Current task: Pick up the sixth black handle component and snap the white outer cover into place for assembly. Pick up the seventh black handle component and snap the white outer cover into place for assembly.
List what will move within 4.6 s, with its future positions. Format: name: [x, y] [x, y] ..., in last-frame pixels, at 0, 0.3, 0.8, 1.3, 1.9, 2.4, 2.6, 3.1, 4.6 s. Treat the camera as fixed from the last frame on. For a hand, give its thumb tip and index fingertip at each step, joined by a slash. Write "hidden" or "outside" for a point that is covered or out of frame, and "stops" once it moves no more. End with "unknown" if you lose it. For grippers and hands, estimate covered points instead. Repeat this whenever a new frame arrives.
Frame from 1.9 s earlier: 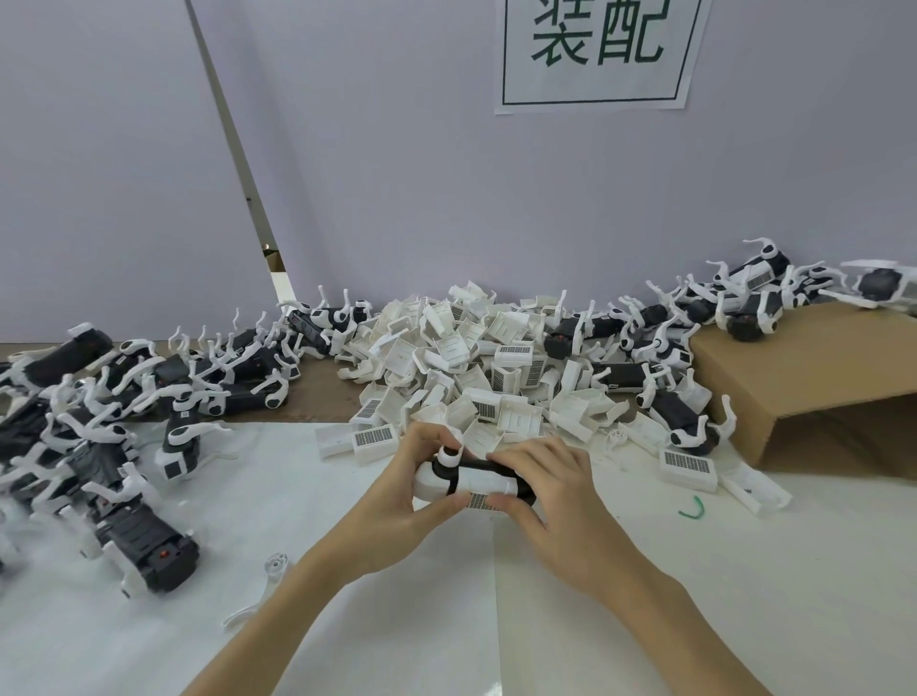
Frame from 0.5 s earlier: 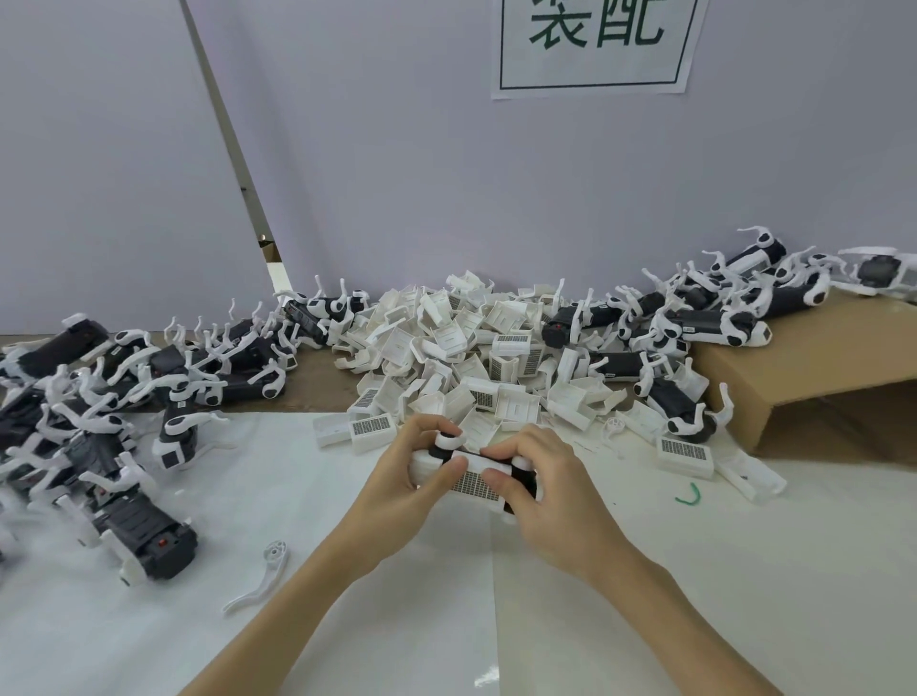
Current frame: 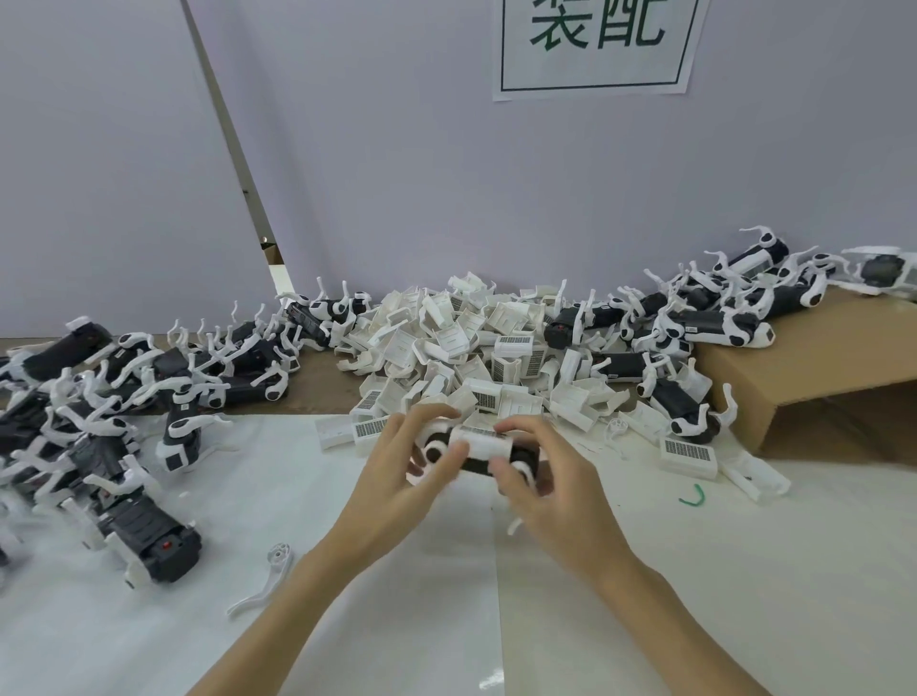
black toy body with white legs: [480, 452] [474, 456] [479, 461] [483, 459] [481, 457] [487, 475] [478, 472] [461, 465] [572, 323]
black toy body with white legs: [182, 435] [182, 435] [182, 435] [182, 435] [182, 435] [182, 435] [182, 435] [182, 435] [320, 400]
white cover with grille: [480, 442] [477, 442] [481, 448] [495, 445] [490, 464] [494, 464] [489, 460] [468, 453] hidden
left hand: [459, 438]/[458, 412] [472, 463]/[468, 426] [475, 468]/[470, 433] [484, 454]/[466, 414] [470, 459]/[461, 422] [479, 466]/[472, 419] [480, 451]/[466, 435] [452, 423]/[440, 423] [303, 424]/[317, 407]
right hand: [495, 458]/[497, 430] [478, 480]/[485, 439] [481, 482]/[486, 432] [480, 479]/[486, 426] [480, 479]/[497, 439] [511, 435]/[515, 421] [507, 438]/[489, 425] [471, 487]/[465, 442] [528, 437]/[503, 442]

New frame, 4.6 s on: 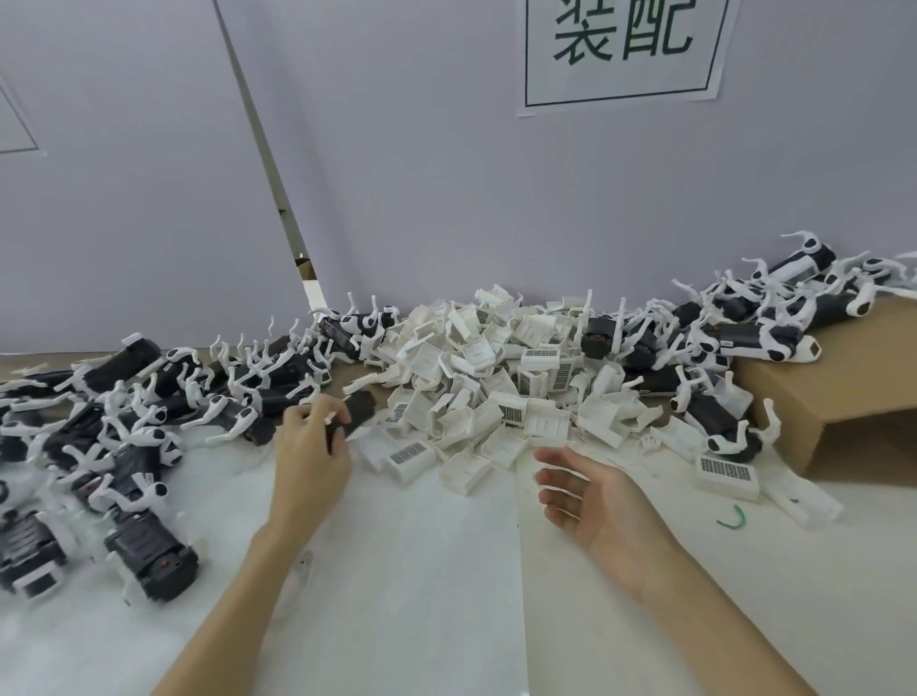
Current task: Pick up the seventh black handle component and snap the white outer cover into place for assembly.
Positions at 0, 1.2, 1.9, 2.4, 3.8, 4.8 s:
black toy body with white legs: [348, 415] [492, 445] [516, 453] [498, 446] [510, 460] [513, 458]
left hand: [333, 436]/[346, 420] [469, 476]/[479, 423] [494, 434]/[493, 414] [520, 454]/[492, 417] [489, 486]/[484, 404] [490, 420]/[518, 421]
right hand: [554, 453]/[528, 458] [566, 478]/[541, 411] [557, 431]/[554, 408] [508, 491]/[506, 420] [535, 496]/[545, 421] [547, 464]/[521, 442]

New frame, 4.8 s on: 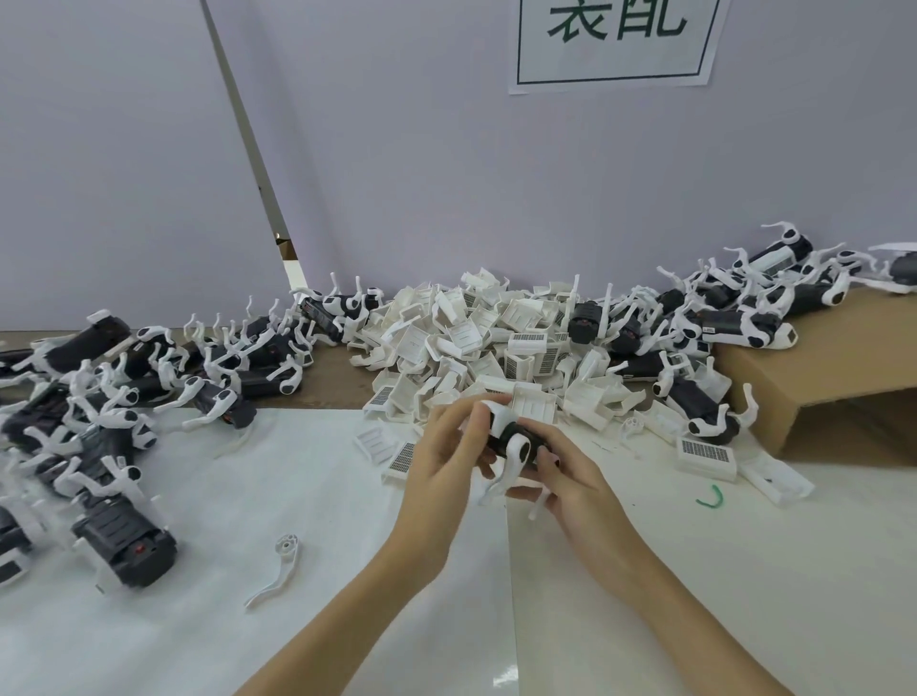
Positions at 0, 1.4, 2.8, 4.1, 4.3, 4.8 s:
black toy body with white legs: [510, 436] [490, 429] [430, 443] [484, 471] [485, 480] [494, 462]
white cover with grille: hidden hidden [541, 467] [486, 466] [486, 475] [505, 474]
left hand: [482, 401]/[509, 403] [461, 407]/[471, 390] [386, 376]/[408, 420] [443, 394]/[465, 431] [461, 403]/[469, 419] [497, 453]/[495, 411]
right hand: [535, 445]/[510, 424] [549, 463]/[526, 395] [540, 487]/[530, 445] [480, 485]/[486, 456] [469, 504]/[497, 474] [479, 495]/[496, 434]

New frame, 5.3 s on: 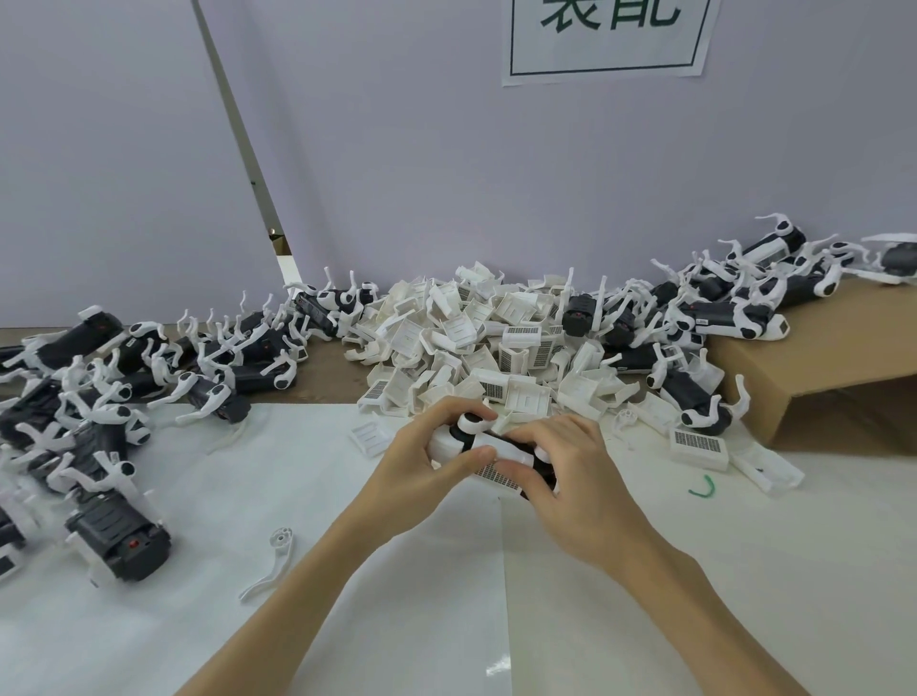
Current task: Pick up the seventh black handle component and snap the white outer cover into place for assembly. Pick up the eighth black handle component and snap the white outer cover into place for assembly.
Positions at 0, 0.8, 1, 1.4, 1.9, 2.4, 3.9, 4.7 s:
black toy body with white legs: [493, 453] [502, 466] [484, 448] [492, 456] [618, 243] [608, 285] stops
black toy body with white legs: [218, 400] [218, 400] [218, 400] [218, 400] [218, 400] [218, 400] [489, 431] [511, 445]
white cover with grille: [499, 466] [511, 452] [490, 434] [497, 443] hidden hidden hidden hidden
left hand: [488, 445]/[490, 412] [510, 475]/[503, 434] [496, 447]/[484, 428] [501, 454]/[487, 433] [403, 386]/[424, 394] [331, 405]/[310, 374] [461, 430]/[455, 408] [484, 471]/[465, 376]
right hand: [496, 453]/[504, 443] [532, 425]/[493, 459] [498, 459]/[491, 432] [493, 477]/[500, 448] [659, 264]/[624, 295] [529, 432]/[503, 442] [525, 416]/[513, 443] [547, 411]/[525, 421]

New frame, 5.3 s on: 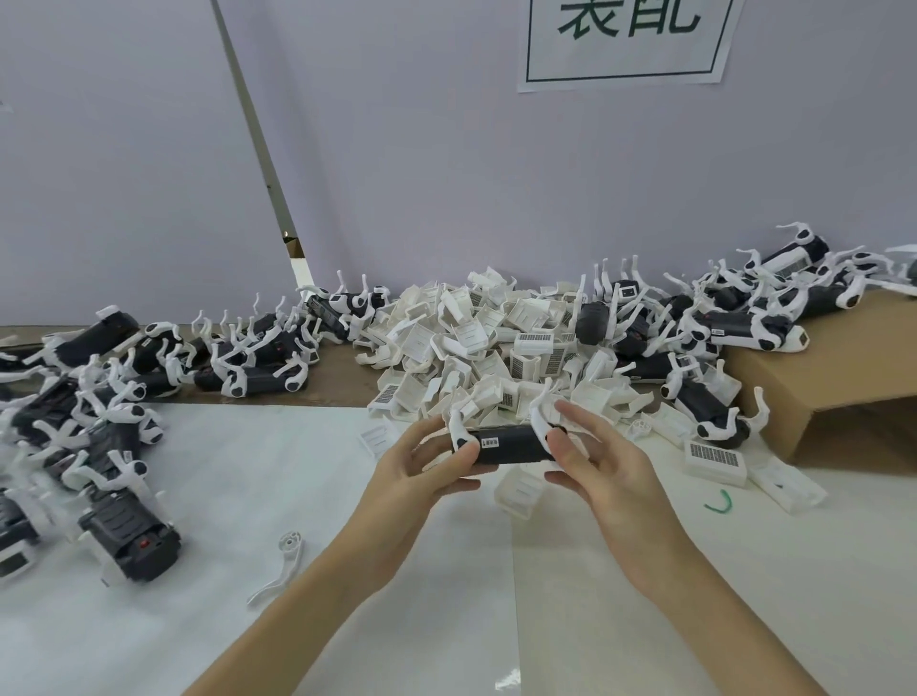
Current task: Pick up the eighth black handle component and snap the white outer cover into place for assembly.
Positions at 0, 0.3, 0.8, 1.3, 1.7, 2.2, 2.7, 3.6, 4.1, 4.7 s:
black toy body with white legs: [507, 443] [534, 444] [528, 444] [512, 459] [505, 444] [513, 458] [484, 457] [514, 462] [490, 458] [422, 402]
white cover with grille: [519, 492] [519, 492] [519, 492] [519, 492] [519, 492] [519, 492] [519, 492] [519, 492] [519, 492] [505, 542]
left hand: [475, 451]/[466, 426] [520, 488]/[483, 452] [507, 464]/[460, 397] [475, 440]/[475, 464] [470, 443]/[478, 434] [477, 482]/[476, 414] [509, 479]/[467, 428] [495, 447]/[480, 439] [466, 496]/[460, 415] [381, 400]/[395, 412]
right hand: [555, 437]/[552, 404] [524, 448]/[514, 441] [519, 469]/[513, 425] [546, 439]/[566, 381] [547, 447]/[545, 403] [529, 482]/[554, 380] [489, 504]/[487, 435] [510, 489]/[504, 456] [521, 498]/[519, 411] [488, 579]/[477, 511]

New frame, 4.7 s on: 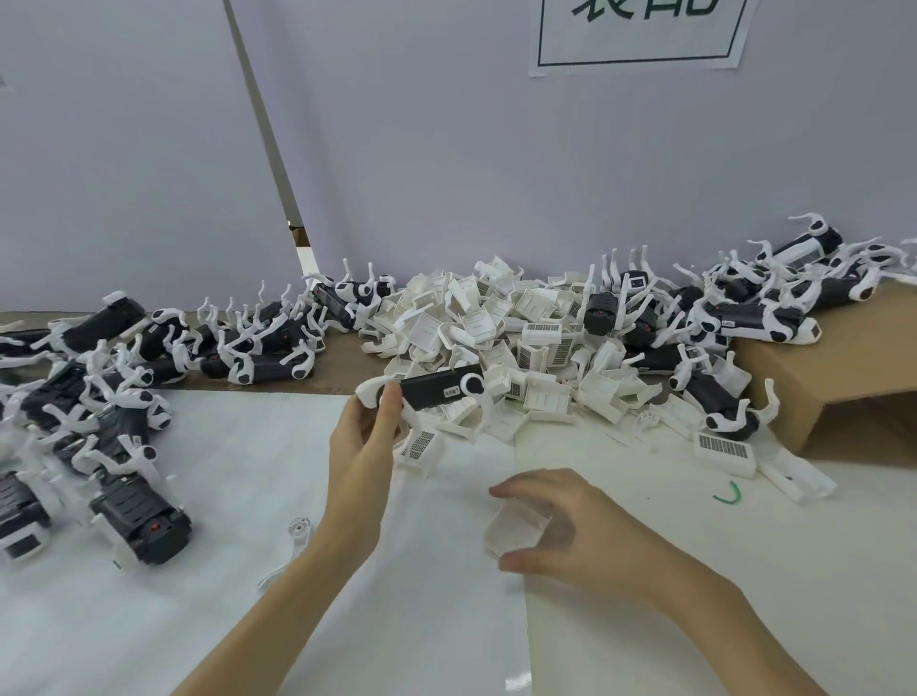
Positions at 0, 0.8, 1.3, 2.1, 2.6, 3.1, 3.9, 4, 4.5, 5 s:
black toy body with white legs: [433, 389] [454, 409] [515, 462] [514, 460] [513, 451] [503, 465] [504, 466] [504, 466] [521, 458] [506, 449]
white cover with grille: [516, 530] [561, 444] [531, 458] [521, 448] [521, 450] [504, 476] [512, 467] [510, 468] [528, 445] [523, 438]
left hand: [391, 387]/[404, 400] [415, 392]/[426, 405] [489, 451]/[494, 428] [506, 470]/[509, 429] [499, 454]/[485, 403] [508, 461]/[487, 410] [494, 446]/[485, 417] [494, 452]/[488, 419] [495, 439]/[489, 417] [513, 450]/[479, 420]
right hand: [497, 565]/[487, 498] [561, 430]/[551, 427] [507, 476]/[516, 441] [507, 479]/[526, 439] [528, 481]/[527, 420] [516, 475]/[507, 455] [509, 468]/[510, 443] [506, 479]/[510, 447] [546, 433]/[514, 445] [549, 437]/[518, 420]

